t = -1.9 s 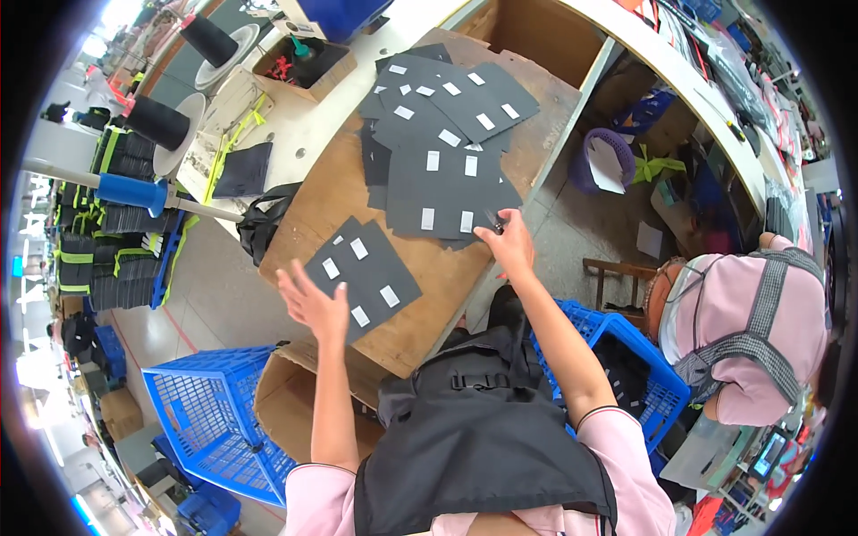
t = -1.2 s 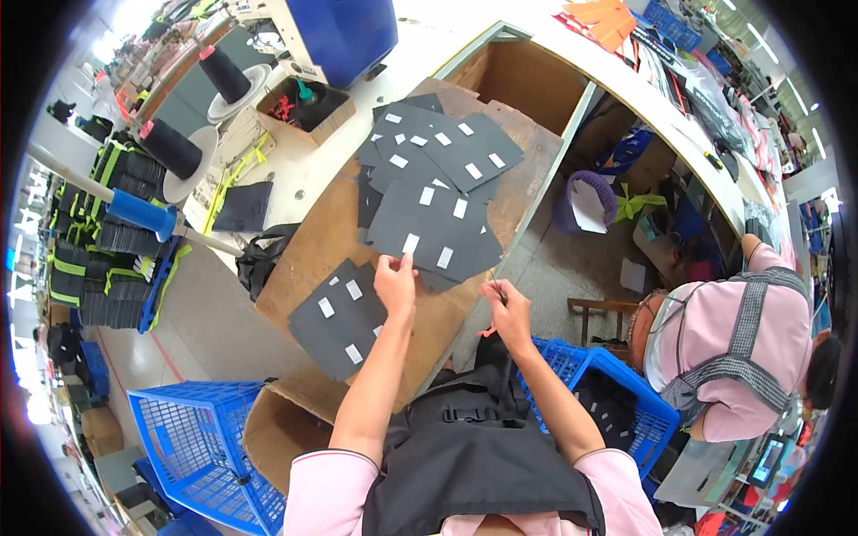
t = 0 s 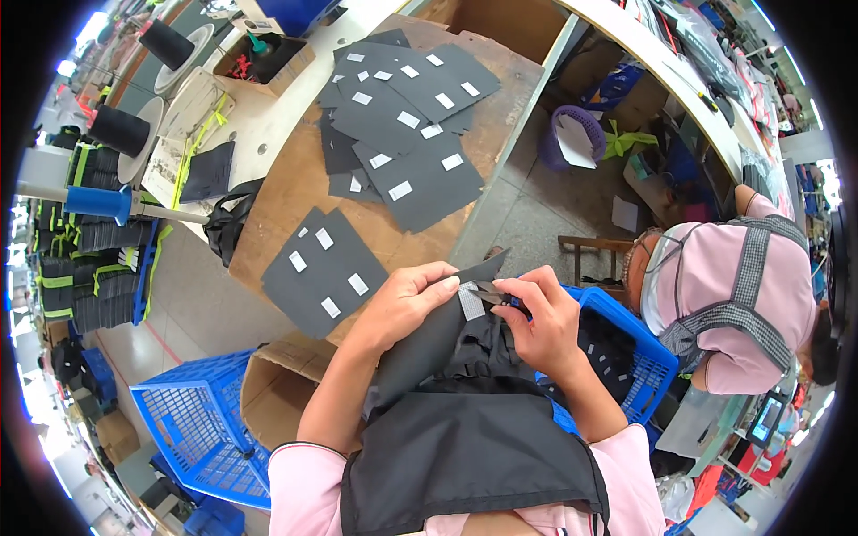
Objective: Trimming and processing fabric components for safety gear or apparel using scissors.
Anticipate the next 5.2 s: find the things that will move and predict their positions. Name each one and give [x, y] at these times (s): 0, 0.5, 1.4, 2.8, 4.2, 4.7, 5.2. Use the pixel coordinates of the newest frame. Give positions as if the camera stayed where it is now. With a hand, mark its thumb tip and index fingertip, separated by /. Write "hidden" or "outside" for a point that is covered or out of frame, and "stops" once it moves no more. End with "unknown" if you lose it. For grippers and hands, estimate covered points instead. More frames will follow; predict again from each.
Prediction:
thread snips with orange cord: [501, 296] [515, 283] [468, 309] [506, 288] [531, 277] [508, 301] [462, 231]
dark gray fabric panel with white patches: [432, 328] [437, 333] [428, 326] [458, 319] [475, 334] [468, 334] [338, 275]
left hand: [457, 280]/[465, 288] [462, 281]/[472, 292] [446, 326]/[439, 306] [485, 297]/[480, 276] [488, 287]/[483, 280] [478, 281]/[464, 276] [298, 278]/[267, 271]
right hand: [499, 307]/[504, 284] [506, 290]/[514, 268] [473, 315]/[475, 300] [509, 298]/[515, 281] [519, 282]/[528, 269] [510, 311]/[518, 294] [447, 243]/[462, 215]

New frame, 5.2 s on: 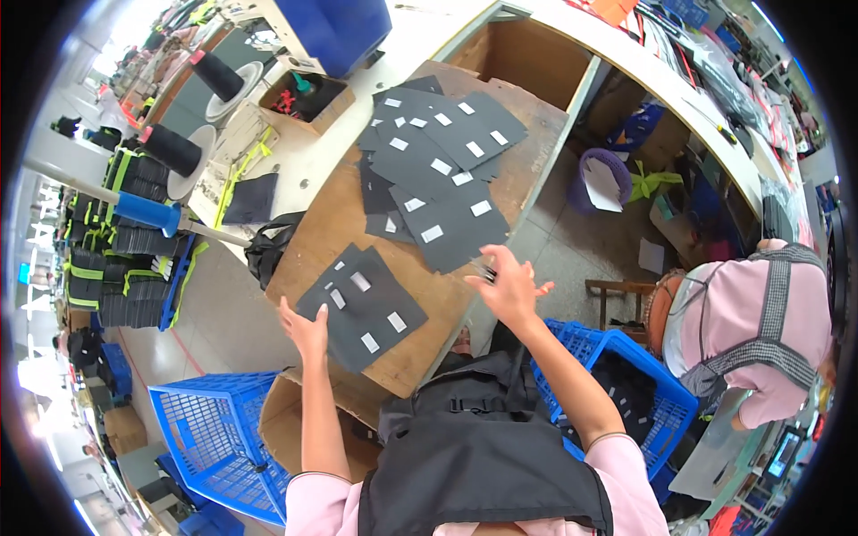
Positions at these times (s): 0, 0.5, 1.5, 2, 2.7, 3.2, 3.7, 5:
thread snips with orange cord: [488, 273] [449, 253] [566, 335] [555, 359] [550, 349] [574, 349] [565, 340] [545, 340]
dark gray fabric panel with white patches: [453, 224] [458, 214] [515, 380] [522, 380] [513, 371] [537, 372] [518, 377] [496, 307]
left hand: [332, 306]/[302, 297] [397, 272]/[391, 262] [533, 353]/[535, 339] [530, 358]/[531, 345] [527, 356]/[528, 347] [497, 325]/[502, 327] [514, 338]/[518, 334] [460, 281]/[465, 271]
right hand: [473, 283]/[488, 258] [453, 259]/[455, 250] [549, 341]/[557, 328] [556, 368]/[564, 354] [565, 363]/[566, 350] [559, 361]/[570, 352] [553, 350]/[569, 330] [534, 337]/[531, 341]

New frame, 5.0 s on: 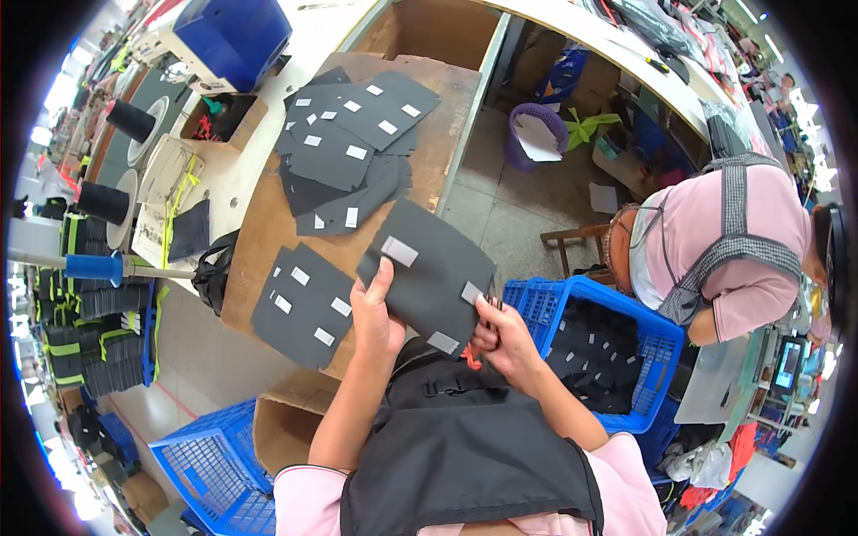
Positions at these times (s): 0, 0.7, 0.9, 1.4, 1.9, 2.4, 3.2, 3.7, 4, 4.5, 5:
thread snips with orange cord: [492, 300] [499, 317] [476, 318] [481, 323] [473, 321] [509, 296] [506, 320] [486, 307] [521, 310] [557, 323] [511, 313]
dark gray fabric panel with white patches: [428, 277] [440, 337] [438, 338] [441, 332] [439, 323] [447, 313] [451, 339] [450, 341] [481, 339] [482, 337] [464, 338]
left hand: [386, 260]/[392, 248] [452, 320]/[451, 307] [454, 322]/[454, 310] [456, 323]/[451, 309] [450, 318]/[444, 307] [440, 314]/[436, 306] [453, 305]/[454, 299] [452, 310]/[451, 294] [484, 315]/[489, 300] [493, 308]/[492, 292] [472, 310]/[475, 299]
right hand: [479, 299]/[478, 305] [489, 323]/[499, 301] [481, 328]/[484, 309] [476, 332]/[483, 312] [465, 327]/[472, 308] [502, 300]/[510, 274] [496, 326]/[506, 302] [494, 321]/[498, 307] [524, 324]/[532, 311] [550, 330]/[560, 314] [517, 321]/[521, 305]

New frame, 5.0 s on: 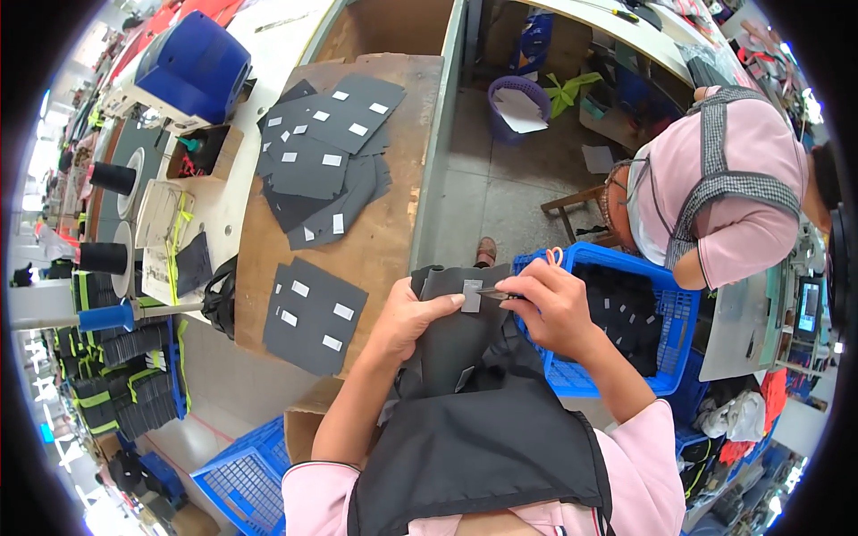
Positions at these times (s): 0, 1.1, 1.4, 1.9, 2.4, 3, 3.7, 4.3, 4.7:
thread snips with orange cord: [499, 293] [516, 283] [490, 283] [449, 281] [429, 282] [433, 241] [326, 200] [375, 283] [429, 262]
dark gray fabric panel with white patches: [456, 326] [459, 328] [444, 323] [422, 319] [408, 307] [361, 306] [307, 312] [294, 311] [294, 311]
dark gray fabric panel with white patches: [308, 167] [308, 167] [308, 167] [308, 167] [308, 167] [308, 167] [313, 169] [329, 251] [401, 318]
left hand: [459, 297]/[462, 285] [459, 305]/[461, 281] [452, 301]/[451, 278] [428, 294]/[416, 280] [415, 285]/[399, 276] [334, 312]/[317, 299] [337, 306]/[307, 295] [323, 244]/[324, 235] [398, 286]/[397, 278]
right hand: [508, 301]/[507, 284] [518, 294]/[510, 279] [491, 290]/[488, 269] [449, 292]/[448, 271] [426, 293]/[429, 272] [428, 252]/[426, 235] [335, 199]/[326, 183] [369, 289]/[350, 277] [417, 289]/[420, 271]

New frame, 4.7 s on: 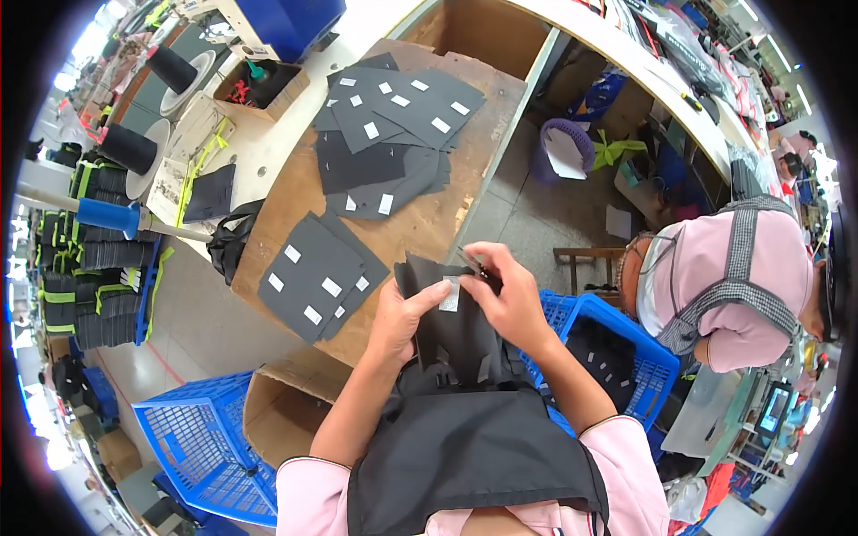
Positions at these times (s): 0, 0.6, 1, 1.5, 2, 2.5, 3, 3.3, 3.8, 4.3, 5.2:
thread snips with orange cord: [483, 272] [493, 295] [511, 285] [496, 280] [491, 301] [482, 299] [517, 281] [503, 285] [475, 305] [479, 305] [483, 307]
dark gray fabric panel with white patches: [450, 318] [451, 298] [450, 298] [462, 327] [460, 327] [458, 326] [446, 266] [462, 286] [450, 323] [452, 325] [467, 332]
left hand: [449, 285]/[445, 277] [450, 290]/[434, 256] [445, 290]/[440, 262] [454, 300]/[454, 296] [449, 295]/[452, 294] [451, 292]/[451, 292] [390, 265]/[393, 253] [461, 288]/[420, 215] [453, 311]/[453, 300] [458, 315]/[455, 304] [464, 323]/[462, 312]
right hand: [464, 294]/[471, 277] [494, 305]/[498, 286] [502, 292]/[508, 261] [479, 289]/[485, 277] [494, 312]/[496, 295] [497, 312]/[495, 296] [497, 288]/[500, 292] [484, 295]/[492, 286] [481, 316]/[486, 295] [492, 315]/[493, 298] [502, 314]/[498, 299]

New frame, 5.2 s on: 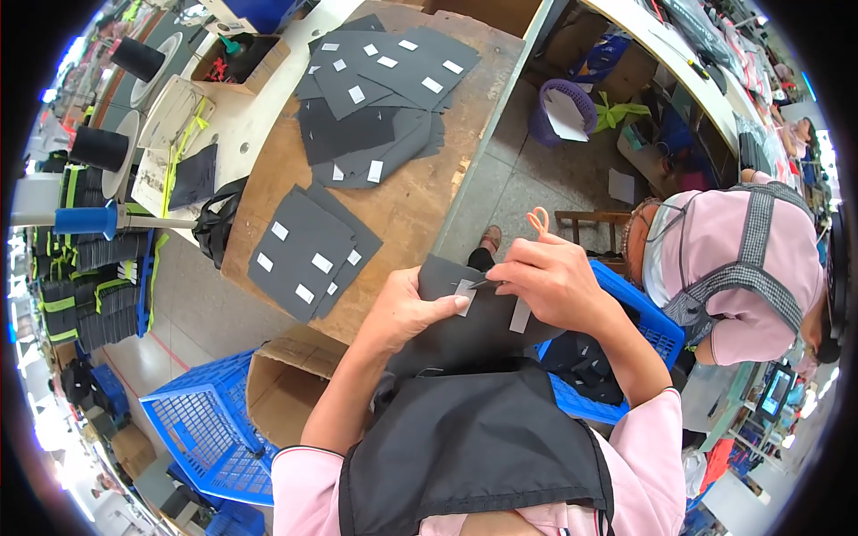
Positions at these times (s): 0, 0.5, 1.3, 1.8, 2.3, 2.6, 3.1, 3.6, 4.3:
thread snips with orange cord: [487, 283] [490, 271] [502, 287] [483, 280] [477, 278] [470, 290] [477, 293] [474, 261] [418, 112]
dark gray fabric panel with white patches: [469, 318] [466, 313] [457, 304] [457, 305] [458, 308] [455, 319] [457, 321] [416, 301] [312, 251]
left hand: [466, 301]/[463, 288] [458, 296]/[458, 285] [451, 287]/[450, 278] [456, 290]/[452, 276] [457, 292]/[448, 279] [457, 312]/[452, 295] [461, 310]/[461, 295] [409, 285]/[403, 264] [327, 258]/[298, 241]
right hand: [507, 290]/[503, 275] [513, 285]/[509, 266] [493, 294]/[503, 269] [494, 290]/[495, 272] [495, 288]/[491, 268] [499, 292]/[489, 281] [500, 296]/[490, 282] [480, 267]/[474, 250] [430, 115]/[428, 95]

